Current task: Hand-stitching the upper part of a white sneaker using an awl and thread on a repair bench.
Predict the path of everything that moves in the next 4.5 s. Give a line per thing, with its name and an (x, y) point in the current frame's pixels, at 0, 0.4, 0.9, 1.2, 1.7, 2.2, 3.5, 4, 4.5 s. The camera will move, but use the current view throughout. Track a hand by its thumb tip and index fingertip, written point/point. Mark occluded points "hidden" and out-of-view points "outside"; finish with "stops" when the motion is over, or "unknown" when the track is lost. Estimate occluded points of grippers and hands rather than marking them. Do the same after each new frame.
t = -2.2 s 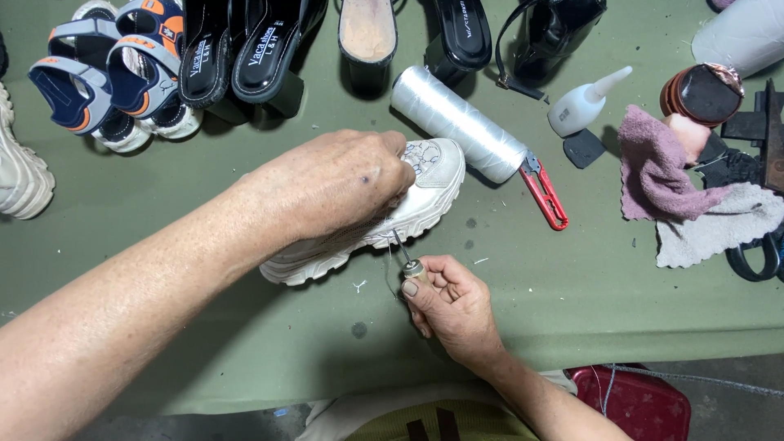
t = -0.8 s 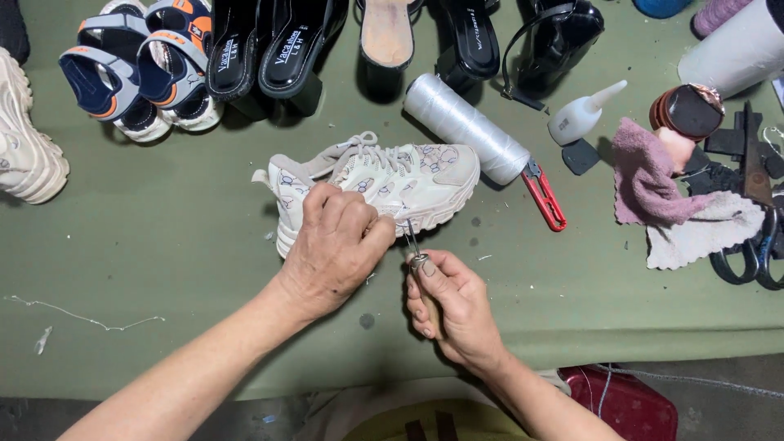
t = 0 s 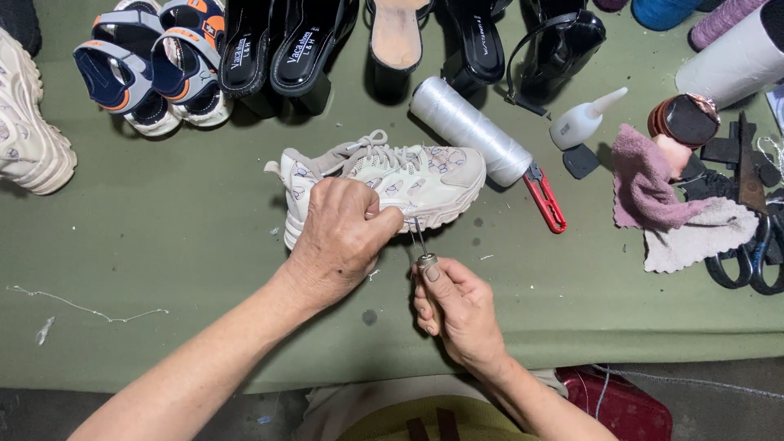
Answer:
wooden-handled awl: (428, 267) (432, 272) (437, 272) (438, 273) stops
left hand: (353, 219)/(369, 231) (358, 211)/(368, 227) (380, 220)/(390, 193) (372, 221)/(388, 188) (377, 224)/(389, 188) (377, 225)/(389, 189) (387, 234)/(395, 185) (390, 234)/(393, 189) (392, 228)/(394, 201)
right hand: (426, 272)/(415, 275) (436, 266)/(416, 282) (446, 264)/(424, 286) (431, 282)/(436, 268) (433, 284)/(428, 278) (449, 272)/(437, 302) (423, 288)/(441, 292) (428, 289)/(445, 309) (443, 276)/(424, 278)

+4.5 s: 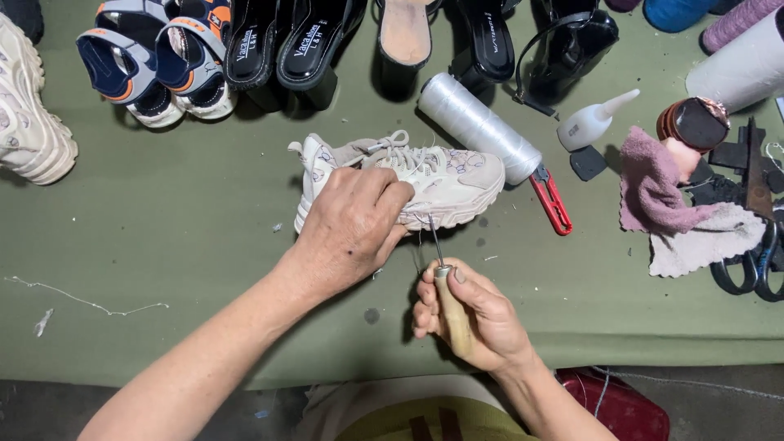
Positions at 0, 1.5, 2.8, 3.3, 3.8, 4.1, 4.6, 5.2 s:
white sneaker: (399, 189) (408, 191) (412, 194) (413, 193) (414, 195) (414, 193) (416, 187) (394, 163)
wooden-handled awl: (443, 278) (457, 284) (461, 288) (455, 282) (459, 280) (462, 287) (463, 280) (475, 309)
white stitching thread: (420, 235) (420, 235) (420, 235) (420, 235) (420, 235) (420, 235) (446, 231) (443, 211)
large spool of white thread: (480, 127) (480, 127) (480, 127) (480, 127) (480, 127) (480, 127) (480, 127) (492, 116)
left hand: (398, 225)/(401, 199) (408, 225)/(401, 203) (412, 225)/(405, 203) (412, 223)/(407, 201) (418, 230)/(409, 201) (421, 232)/(413, 201) (415, 237)/(417, 194) (403, 204)/(391, 179)
right hand: (449, 276)/(429, 277) (458, 263)/(452, 291) (465, 267)/(454, 296) (445, 281)/(438, 289) (445, 284)/(451, 278) (469, 266)/(449, 293) (460, 272)/(444, 269) (479, 291)/(464, 311)

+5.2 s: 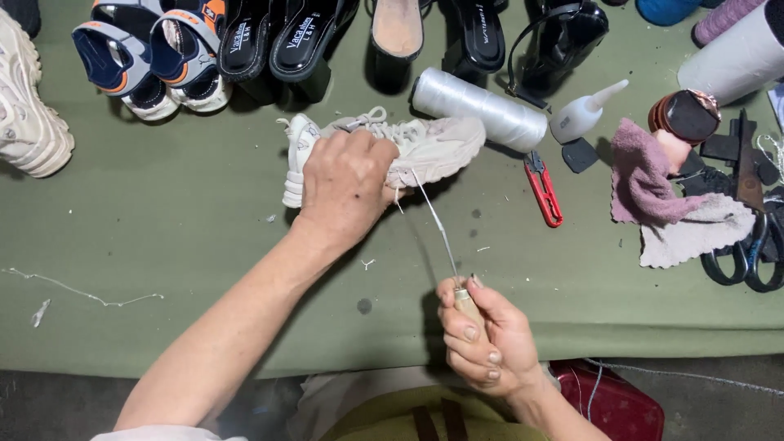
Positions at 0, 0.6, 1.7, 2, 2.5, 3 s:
white sneaker: (383, 157) (382, 164) (364, 169) (368, 167) stops
wooden-handled awl: (463, 300) (528, 252) (480, 199) (482, 198) (486, 206) (474, 187)
white stitching thread: (428, 202) (416, 217) (448, 207) (447, 210) (424, 209) (416, 212)
left hand: (394, 198)/(381, 172) (385, 205)/(372, 178) (405, 204)/(390, 200) (402, 198)/(387, 195) (397, 187)/(389, 186) (395, 182)/(378, 183)
right hand: (467, 283)/(452, 302) (516, 255)/(523, 239) (467, 209)/(455, 216) (466, 208)/(451, 220) (437, 245)/(459, 236) (433, 234)/(435, 233)

